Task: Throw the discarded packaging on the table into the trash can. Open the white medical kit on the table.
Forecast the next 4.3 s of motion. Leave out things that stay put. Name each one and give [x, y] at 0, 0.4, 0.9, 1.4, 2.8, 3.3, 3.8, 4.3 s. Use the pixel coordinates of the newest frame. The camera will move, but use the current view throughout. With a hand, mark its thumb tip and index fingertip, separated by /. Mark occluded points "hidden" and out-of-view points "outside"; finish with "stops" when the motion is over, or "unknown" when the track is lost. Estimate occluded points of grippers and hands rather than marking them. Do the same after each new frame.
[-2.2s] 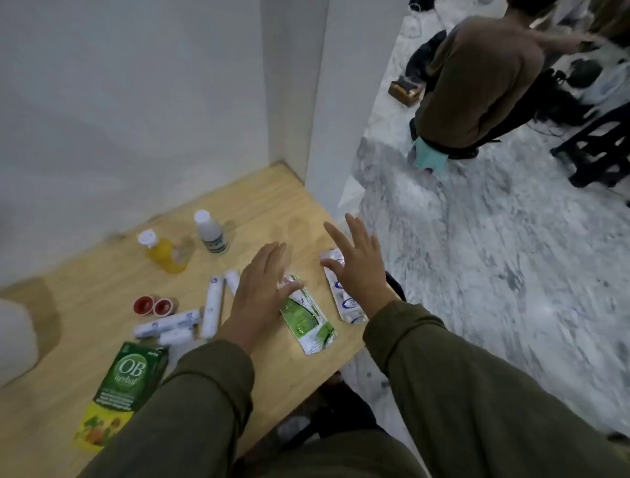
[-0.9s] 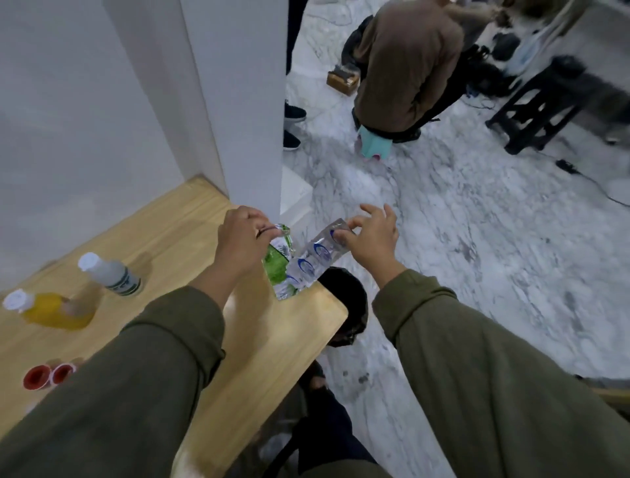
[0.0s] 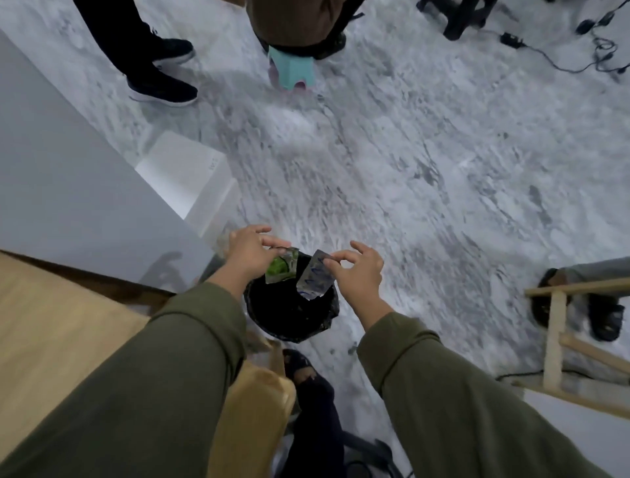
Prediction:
green and white foil packet: [282, 265] [278, 302] [278, 302] hidden hidden hidden hidden hidden
silver and blue foil packet: [316, 275] [290, 307] [290, 307] hidden hidden hidden hidden hidden
left hand: [283, 246]/[280, 238] [288, 253]/[287, 237] [251, 245]/[207, 181] outside unknown
right hand: [325, 257]/[327, 259] [315, 262]/[316, 255] [273, 224]/[307, 184] outside unknown

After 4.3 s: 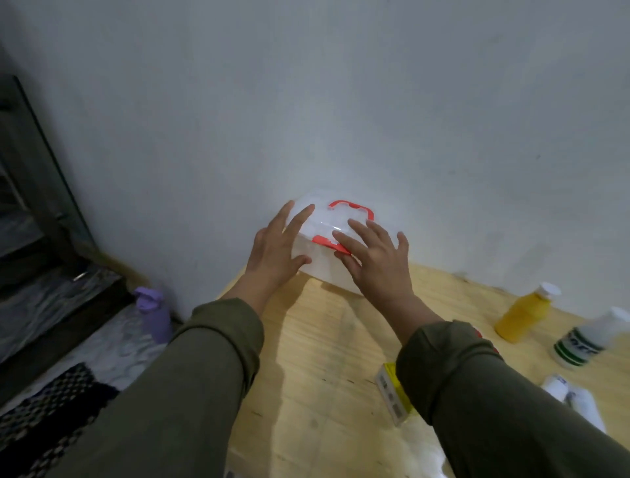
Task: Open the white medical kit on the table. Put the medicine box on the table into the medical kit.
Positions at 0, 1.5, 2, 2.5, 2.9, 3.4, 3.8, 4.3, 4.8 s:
white medical kit with clear lid and red handle: [335, 241] [349, 228] [345, 233] [340, 239] stops
green and yellow OB Herbal medicine box: [396, 391] [396, 391] [396, 391] [396, 391] [396, 391] [396, 391] [396, 391] [433, 390] [444, 354]
left hand: [311, 257]/[308, 203] [304, 255]/[317, 215] [291, 254]/[314, 227] [279, 258]/[304, 234] [298, 259]/[300, 224] [369, 254]/[368, 221] [436, 358]/[420, 298] [418, 412]/[401, 355] [409, 383]/[404, 305]
right hand: [338, 253]/[337, 231] [391, 168]/[366, 124] [383, 161]/[369, 124] [386, 160]/[384, 126] [376, 164]/[388, 128] [435, 193]/[451, 147] [466, 341]/[476, 290] [444, 391]/[441, 330] [452, 373]/[452, 314]

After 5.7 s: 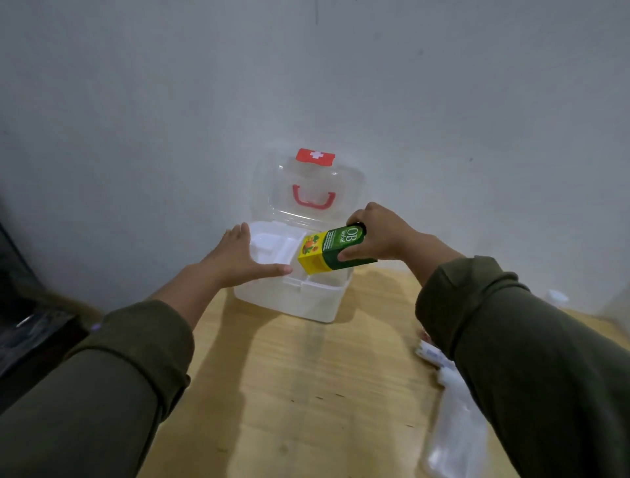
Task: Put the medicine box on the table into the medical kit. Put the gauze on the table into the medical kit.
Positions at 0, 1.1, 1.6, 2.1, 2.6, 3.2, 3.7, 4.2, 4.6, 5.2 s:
green and yellow OB Herbal medicine box: [335, 248] [314, 256] [309, 263] [309, 262] [304, 266] stops
left hand: [291, 271]/[245, 223] [289, 272]/[247, 218] [290, 273]/[247, 217] [290, 273]/[248, 216] [290, 272]/[248, 216] [290, 273]/[249, 217] [290, 272]/[250, 217] [321, 263]/[304, 224] [396, 365]/[382, 312] [402, 424]/[371, 351]
right hand: [336, 256]/[346, 224] [326, 266]/[323, 208] [309, 281]/[302, 213] [314, 279]/[304, 218] [308, 234]/[308, 202] [299, 229]/[298, 207] [298, 228]/[297, 207] [366, 234]/[367, 211] [446, 344]/[439, 307] [477, 438]/[435, 391]

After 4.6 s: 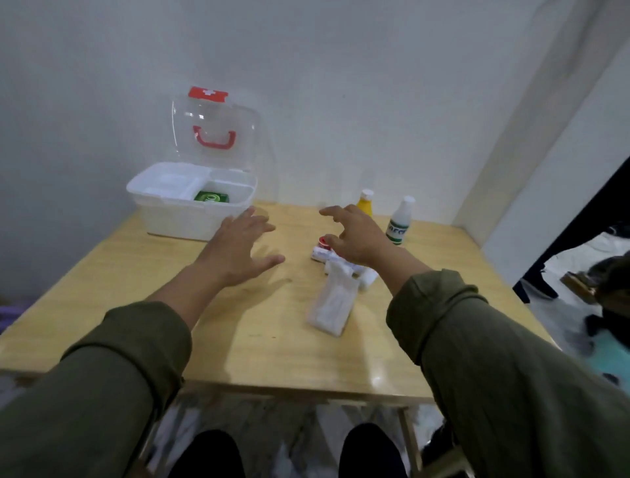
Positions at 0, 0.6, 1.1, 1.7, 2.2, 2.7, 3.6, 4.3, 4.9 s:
white gauze pack: [335, 303] [335, 303] [326, 301] [286, 193] [230, 181] [222, 188] [221, 196] hidden hidden
left hand: [285, 256]/[276, 221] [294, 301]/[273, 258] [293, 300]/[272, 257] [213, 218]/[188, 165] [177, 197]/[143, 156] [176, 207]/[139, 162] stops
right hand: [324, 236]/[320, 212] [347, 298]/[319, 274] [339, 315]/[320, 278] [285, 212]/[298, 176] [237, 190]/[242, 162] [212, 188]/[219, 144] [214, 145]/[216, 152] [205, 139]/[197, 148] [205, 146]/[201, 158]

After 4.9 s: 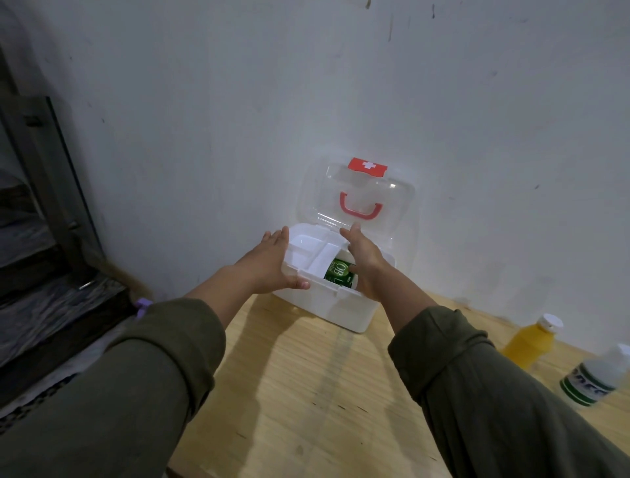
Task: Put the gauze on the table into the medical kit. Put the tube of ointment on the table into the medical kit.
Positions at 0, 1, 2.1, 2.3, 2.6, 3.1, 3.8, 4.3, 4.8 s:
left hand: [310, 284]/[285, 223] [310, 285]/[285, 223] [310, 285]/[286, 223] [310, 284]/[287, 222] [312, 285]/[288, 220] [402, 311]/[382, 231] [498, 407]/[504, 373] [473, 403]/[464, 382] [458, 413]/[445, 384]
right hand: [353, 222]/[341, 229] [375, 230]/[346, 251] [369, 226]/[341, 241] [368, 227]/[339, 242] [355, 224]/[351, 237] [445, 266]/[460, 233] [547, 456]/[540, 416] [507, 448]/[505, 419] [486, 440]/[488, 400]

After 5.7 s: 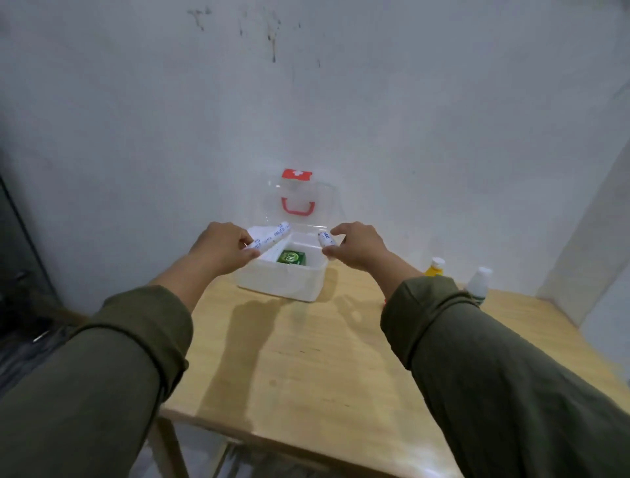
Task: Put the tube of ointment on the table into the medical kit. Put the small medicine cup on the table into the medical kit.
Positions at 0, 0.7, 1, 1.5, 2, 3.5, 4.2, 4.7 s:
long white ointment tube: [270, 239] [259, 231] [269, 242] [271, 247] stops
short white ointment tube: [327, 240] [284, 225] [288, 223] [271, 225] [241, 248] [251, 248] stops
larger red and white medicine cup: hidden hidden hidden hidden hidden [390, 303] [373, 275] [269, 217]
smaller red and white medicine cup: hidden hidden hidden hidden hidden [404, 308] [400, 287] [317, 226]
left hand: [259, 247]/[251, 240] [261, 238]/[249, 227] [276, 244]/[260, 234] [254, 252]/[231, 230] [251, 254]/[240, 235] [390, 314]/[384, 287] [377, 282]/[376, 268] [273, 224]/[271, 212]
right hand: [323, 246]/[332, 229] [279, 231]/[291, 215] [284, 229]/[297, 212] [268, 233]/[278, 225] [248, 249]/[258, 244] [397, 310]/[408, 302] [391, 290]/[399, 286] [306, 231]/[317, 227]

